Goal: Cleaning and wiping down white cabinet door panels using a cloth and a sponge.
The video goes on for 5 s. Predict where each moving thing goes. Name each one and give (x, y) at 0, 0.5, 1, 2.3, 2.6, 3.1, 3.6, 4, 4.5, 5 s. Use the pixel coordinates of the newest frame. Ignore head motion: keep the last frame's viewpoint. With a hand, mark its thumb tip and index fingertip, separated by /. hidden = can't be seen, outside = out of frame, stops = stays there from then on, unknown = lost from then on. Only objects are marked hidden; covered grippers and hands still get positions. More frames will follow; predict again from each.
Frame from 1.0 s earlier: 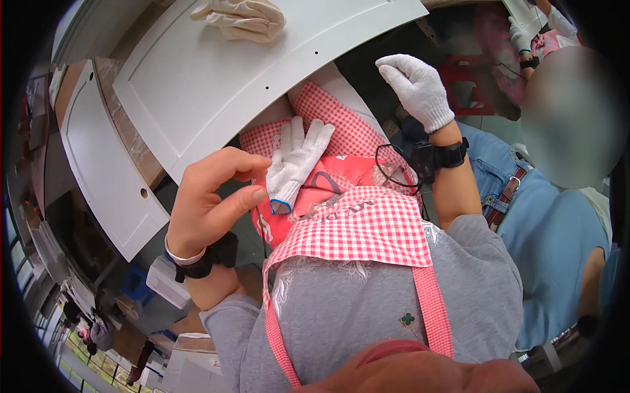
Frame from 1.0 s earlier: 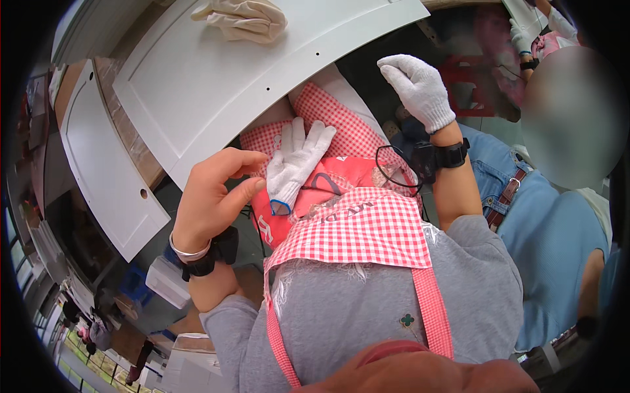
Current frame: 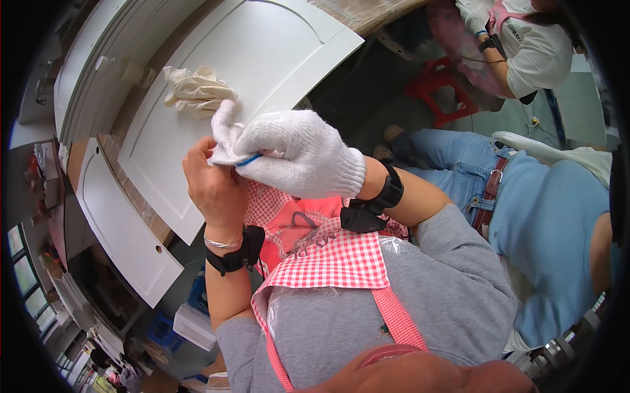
cream wiping cloth: (197, 89) (197, 89) (197, 89) (197, 89) (187, 143) (303, 28) (412, 29) (380, 12) (202, 43) (227, 31)
left hand: (232, 160)/(229, 149) (194, 118)/(207, 91) (169, 80)/(213, 41) (179, 195)/(151, 181) (221, 199)/(199, 182) (211, 198)/(198, 179) (204, 188)/(202, 198) (203, 186)/(210, 214) (221, 194)/(220, 189) (233, 210)/(215, 195)
right hand: (243, 174)/(238, 159) (224, 197)/(235, 175) (271, 181)/(275, 170) (200, 108)/(209, 93) (200, 148)/(192, 138) (305, 50)/(295, 33) (396, 38)/(396, 21) (376, 18)/(375, 3) (202, 43)/(206, 36) (202, 39)/(205, 22)

